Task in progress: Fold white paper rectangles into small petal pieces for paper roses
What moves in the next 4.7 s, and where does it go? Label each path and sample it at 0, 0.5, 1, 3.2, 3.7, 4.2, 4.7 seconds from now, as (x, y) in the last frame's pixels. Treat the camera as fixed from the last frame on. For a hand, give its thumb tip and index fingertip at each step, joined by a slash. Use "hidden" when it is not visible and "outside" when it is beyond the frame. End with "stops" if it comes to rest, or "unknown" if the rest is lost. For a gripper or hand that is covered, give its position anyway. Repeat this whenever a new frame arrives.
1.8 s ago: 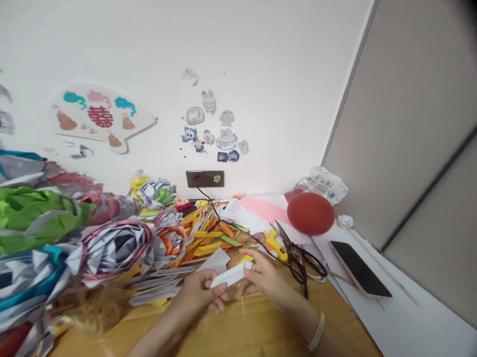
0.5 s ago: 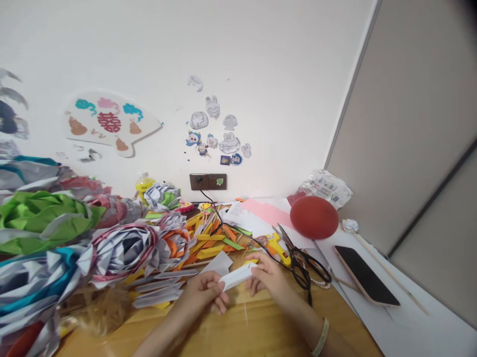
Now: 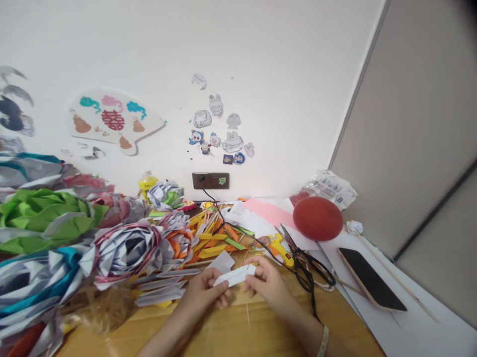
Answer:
white paper rectangle: (221, 264) (221, 264) (221, 264) (220, 269) (227, 286) (232, 294) (239, 300)
left hand: (234, 279)/(224, 286) (238, 281)/(239, 285) (235, 279)/(236, 278) (218, 289)/(221, 284) (222, 272)/(225, 272) unknown
right hand: (246, 277)/(247, 266) (242, 281)/(240, 276) (243, 275)/(242, 279) (249, 275)/(244, 272) (244, 279)/(238, 280) (235, 290)/(243, 298) (244, 274)/(246, 277)

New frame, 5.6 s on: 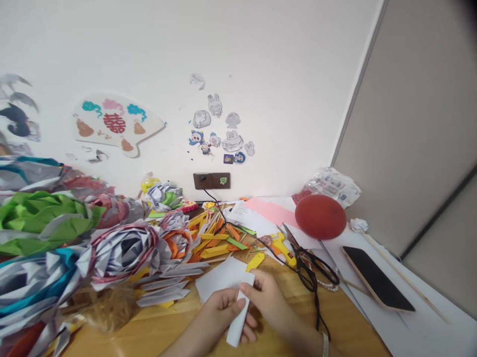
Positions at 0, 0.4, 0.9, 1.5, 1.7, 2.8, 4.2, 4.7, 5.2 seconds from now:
white paper rectangle: (241, 309) (243, 301) (244, 289) (239, 283) (241, 283) (241, 282) (224, 273) (224, 277) (227, 283)
left hand: (251, 302)/(251, 316) (254, 306)/(249, 316) (250, 303)/(247, 314) (247, 292)/(241, 303) (248, 294)/(242, 306) (245, 293)/(237, 305) (226, 269)/(232, 275) (229, 273)/(228, 288) (227, 279)/(228, 289)
right hand: (240, 285)/(242, 290) (243, 278)/(246, 285) (243, 282)/(243, 275) (239, 288)/(239, 293) (237, 291)/(237, 301) (254, 263)/(260, 280) (240, 289)/(234, 285) (239, 304)/(226, 297) (235, 308)/(234, 304)

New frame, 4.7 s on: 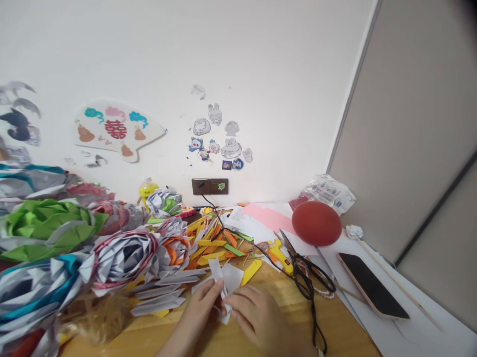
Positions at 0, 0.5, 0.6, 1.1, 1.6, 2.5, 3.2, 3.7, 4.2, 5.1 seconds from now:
white paper rectangle: (220, 285) (223, 290) (223, 289) (226, 291) (229, 289) (227, 294) (227, 294) (220, 292) (237, 325) (237, 323)
left hand: (225, 280)/(224, 295) (223, 287)/(224, 297) (220, 287)/(223, 293) (226, 287)/(228, 296) (234, 293)/(236, 294) (236, 302)/(238, 299) (232, 306)/(236, 294) (222, 280)/(221, 282) (245, 303)/(236, 316) (235, 292)/(220, 307)
right hand: (235, 312)/(222, 305) (231, 317)/(229, 312) (230, 323)/(229, 311) (235, 319)/(232, 316) (235, 305)/(237, 297) (234, 306)/(238, 285) (237, 294)/(238, 291) (240, 302)/(235, 287) (246, 296)/(240, 286) (243, 303)/(236, 306)

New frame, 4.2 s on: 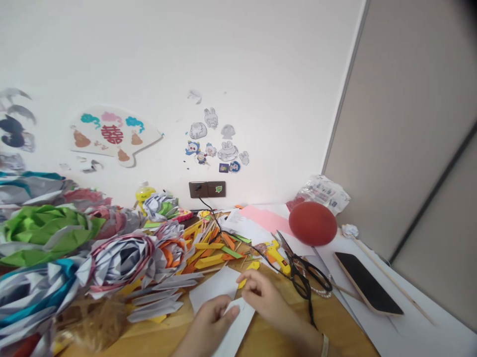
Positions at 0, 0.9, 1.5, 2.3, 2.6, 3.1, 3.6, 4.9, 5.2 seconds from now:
white paper rectangle: (235, 327) (235, 325) (241, 322) (237, 321) (237, 318) (237, 318) (239, 324) (234, 326) (226, 329)
left hand: (242, 304)/(234, 318) (233, 294)/(218, 309) (234, 298)/(223, 310) (229, 290)/(221, 309) (227, 285)/(223, 304) (230, 290)/(225, 305) (231, 292)/(225, 310) (227, 291)/(228, 301) (226, 294)/(223, 312)
right hand: (244, 298)/(238, 288) (241, 305)/(234, 308) (237, 297)/(230, 293) (235, 300)/(227, 290) (235, 291)/(226, 288) (234, 296)/(229, 289) (237, 296)/(235, 301) (233, 297)/(233, 306) (231, 298)/(235, 313)

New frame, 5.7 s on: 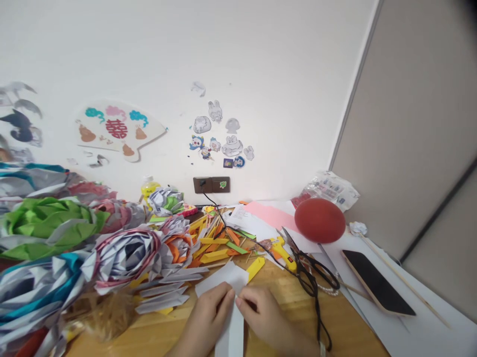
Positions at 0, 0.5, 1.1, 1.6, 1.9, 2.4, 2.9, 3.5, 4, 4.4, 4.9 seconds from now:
white paper rectangle: (233, 327) (222, 318) (232, 280) (233, 277) (236, 278) (235, 278) (235, 279) (236, 279) (236, 296) (244, 313) (246, 318)
left hand: (234, 291)/(229, 312) (222, 276)/(220, 292) (234, 282)/(231, 283) (239, 288)/(234, 296) (243, 293)/(242, 298) (248, 299)/(242, 296) (247, 301)/(241, 300) (242, 300)/(242, 309) (226, 307)/(222, 317) (237, 289)/(231, 302) (237, 291)/(232, 304)
right hand: (237, 300)/(252, 313) (236, 305)/(247, 319) (239, 291)/(251, 303) (233, 301)/(231, 310) (235, 292)/(233, 300) (238, 287)/(239, 300) (238, 287)/(243, 303) (236, 290)/(242, 306) (245, 291)/(244, 284) (242, 296)/(236, 289) (239, 293)/(235, 294)

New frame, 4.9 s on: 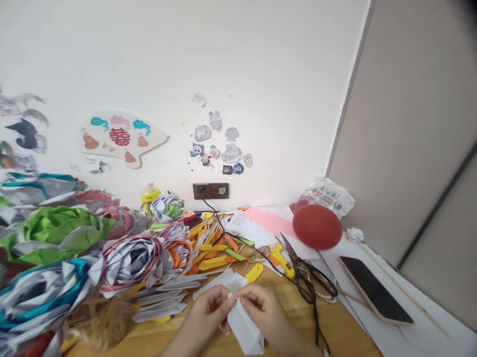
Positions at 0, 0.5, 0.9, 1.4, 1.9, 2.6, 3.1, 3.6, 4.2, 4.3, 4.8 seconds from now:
white paper rectangle: (244, 325) (246, 323) (246, 325) (247, 317) (247, 322) (247, 323) (245, 320) (246, 321) (246, 315) stops
left hand: (236, 298)/(230, 311) (240, 304)/(232, 322) (242, 313)/(232, 322) (233, 294)/(227, 316) (233, 293)/(228, 316) (236, 295)/(229, 316) (236, 305)/(231, 318) (237, 298)/(232, 312) (239, 299)/(231, 313) (239, 301)/(232, 313) (237, 305)/(231, 315)
right hand: (237, 299)/(234, 301) (238, 299)/(235, 297) (237, 301)/(234, 295) (240, 294)/(240, 290) (239, 298)/(238, 298) (240, 293)/(238, 294) (238, 292)/(235, 294) (237, 294)/(235, 297) stops

